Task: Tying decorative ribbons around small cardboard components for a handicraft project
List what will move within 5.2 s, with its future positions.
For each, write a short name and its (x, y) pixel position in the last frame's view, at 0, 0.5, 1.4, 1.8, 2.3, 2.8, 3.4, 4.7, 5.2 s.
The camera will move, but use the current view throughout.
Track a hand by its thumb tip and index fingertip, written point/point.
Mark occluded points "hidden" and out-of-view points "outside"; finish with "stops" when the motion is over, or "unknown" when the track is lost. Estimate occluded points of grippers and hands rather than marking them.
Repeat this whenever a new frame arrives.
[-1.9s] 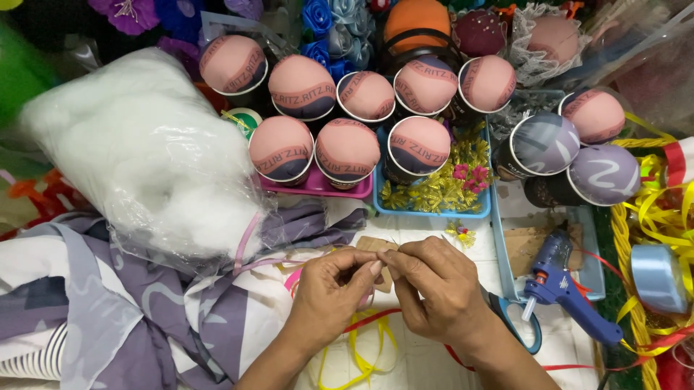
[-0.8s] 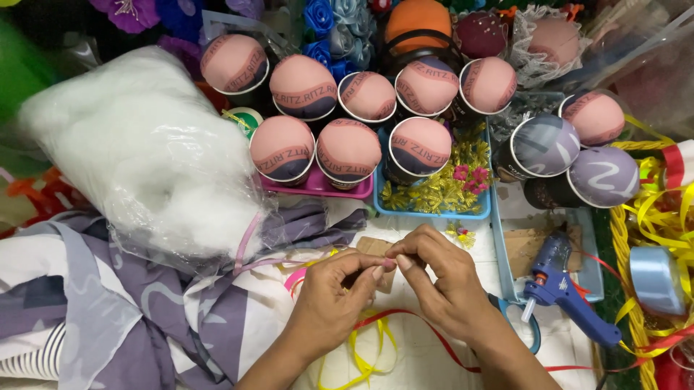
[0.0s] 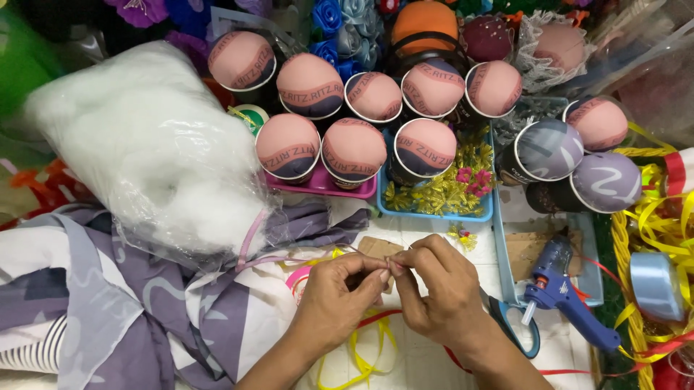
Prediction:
left hand: (384, 273)/(394, 273) (379, 269)/(390, 269) (383, 272)/(392, 268) (390, 273)/(396, 276) (383, 272)/(385, 281) (379, 273)/(383, 284) (376, 264)/(385, 265) (382, 271)/(386, 277) (377, 266)/(386, 271)
right hand: (397, 259)/(400, 263) (393, 269)/(389, 258) (397, 266)/(391, 257) (401, 264)/(397, 266) (400, 264)/(396, 262) (402, 266)/(395, 265) (398, 271)/(385, 252) (405, 265)/(399, 264) (396, 265)/(389, 261)

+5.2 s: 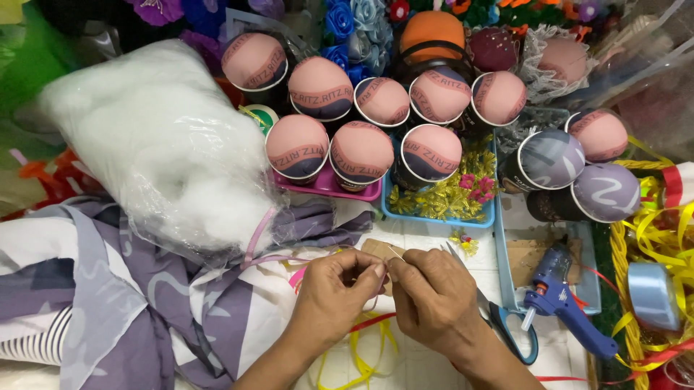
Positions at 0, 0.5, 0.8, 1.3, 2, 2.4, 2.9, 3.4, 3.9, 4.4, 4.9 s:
left hand: (381, 268)/(389, 273) (383, 262)/(380, 279) (383, 264)/(385, 272) (386, 267)/(388, 284) (386, 268)/(385, 287) (390, 275)/(398, 274) (381, 272)/(386, 280) (384, 273)/(389, 281) (381, 260)/(379, 273) (381, 261)/(382, 279) (389, 269)/(389, 286)

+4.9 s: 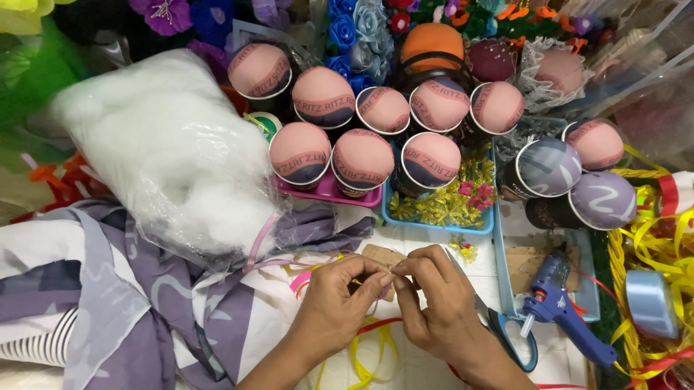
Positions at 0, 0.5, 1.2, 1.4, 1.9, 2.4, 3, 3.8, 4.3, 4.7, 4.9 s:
sewing needle with thread: (389, 262) (389, 262) (393, 269) (395, 275) (399, 276) (393, 277) stops
right hand: (403, 274)/(399, 271) (406, 274)/(393, 260) (407, 277)/(393, 271) (403, 279)/(395, 275) (407, 276)/(407, 285) (406, 278)/(399, 280) (403, 280)/(400, 283) (403, 281)/(398, 282) (401, 280)/(396, 285) (404, 279)/(402, 287) (403, 280)/(402, 288)

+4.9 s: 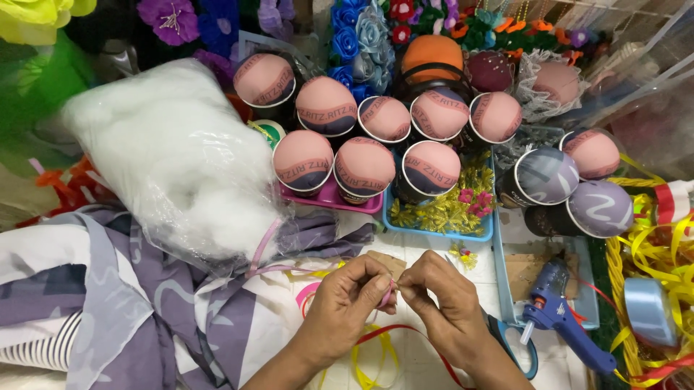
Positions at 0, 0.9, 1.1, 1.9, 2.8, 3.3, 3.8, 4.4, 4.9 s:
sewing needle with thread: (396, 285) (399, 285) (401, 285) (398, 285) (653, 374) (476, 299) (420, 276) (404, 285) (406, 282)
left hand: (388, 278)/(391, 292) (394, 283)/(394, 296) (393, 281)/(395, 293) (397, 289)/(392, 301) (387, 273)/(384, 288) (391, 275)/(393, 289) (391, 277)/(395, 291) (399, 282)/(395, 296) (398, 282)/(402, 297)
right hand: (404, 285)/(403, 292) (406, 289)/(410, 284) (408, 284)/(409, 278) (410, 284)/(407, 285) (688, 379)/outside (488, 303)/(480, 300) (429, 285)/(419, 273) (410, 288)/(408, 284) (416, 287)/(413, 287)

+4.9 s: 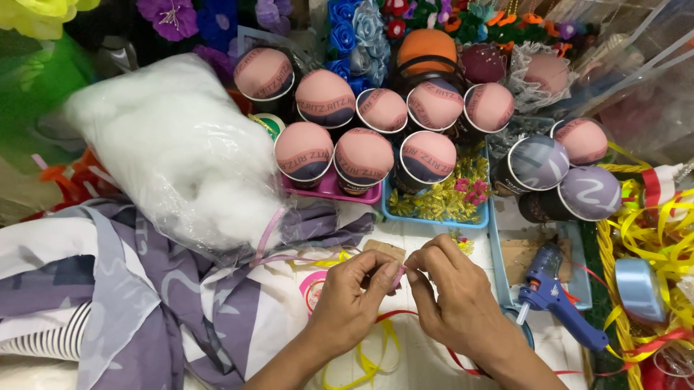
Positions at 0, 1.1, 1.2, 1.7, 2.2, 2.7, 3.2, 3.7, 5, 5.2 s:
right hand: (414, 270)/(411, 270) (414, 272)/(406, 272) (415, 272)/(407, 272) (412, 280)/(404, 269) (412, 268)/(404, 254) (409, 268)/(409, 269) (411, 269)/(409, 270) (414, 269)/(408, 270) (410, 270)/(397, 257) (405, 268)/(397, 261)

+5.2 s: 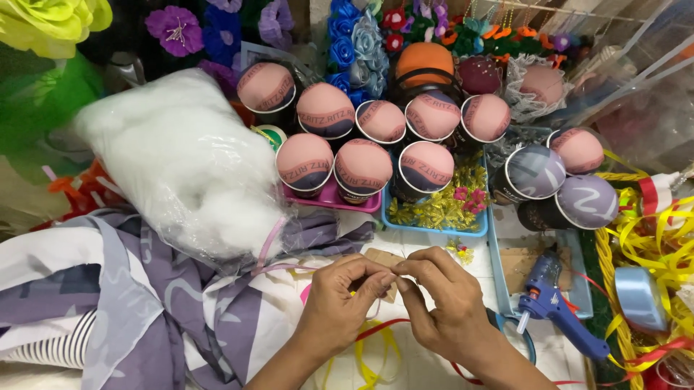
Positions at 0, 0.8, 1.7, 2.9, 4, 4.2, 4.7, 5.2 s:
left hand: (390, 273)/(392, 292) (401, 287)/(399, 282) (390, 278)/(393, 288) (381, 268)/(392, 273) (384, 267)/(396, 272) stops
right hand: (406, 276)/(398, 269) (409, 276)/(404, 276) (406, 274)/(403, 275) (413, 287)/(397, 268) (405, 284)/(403, 274) (402, 278)/(408, 278) (405, 280)/(408, 291) (405, 282)/(400, 286)

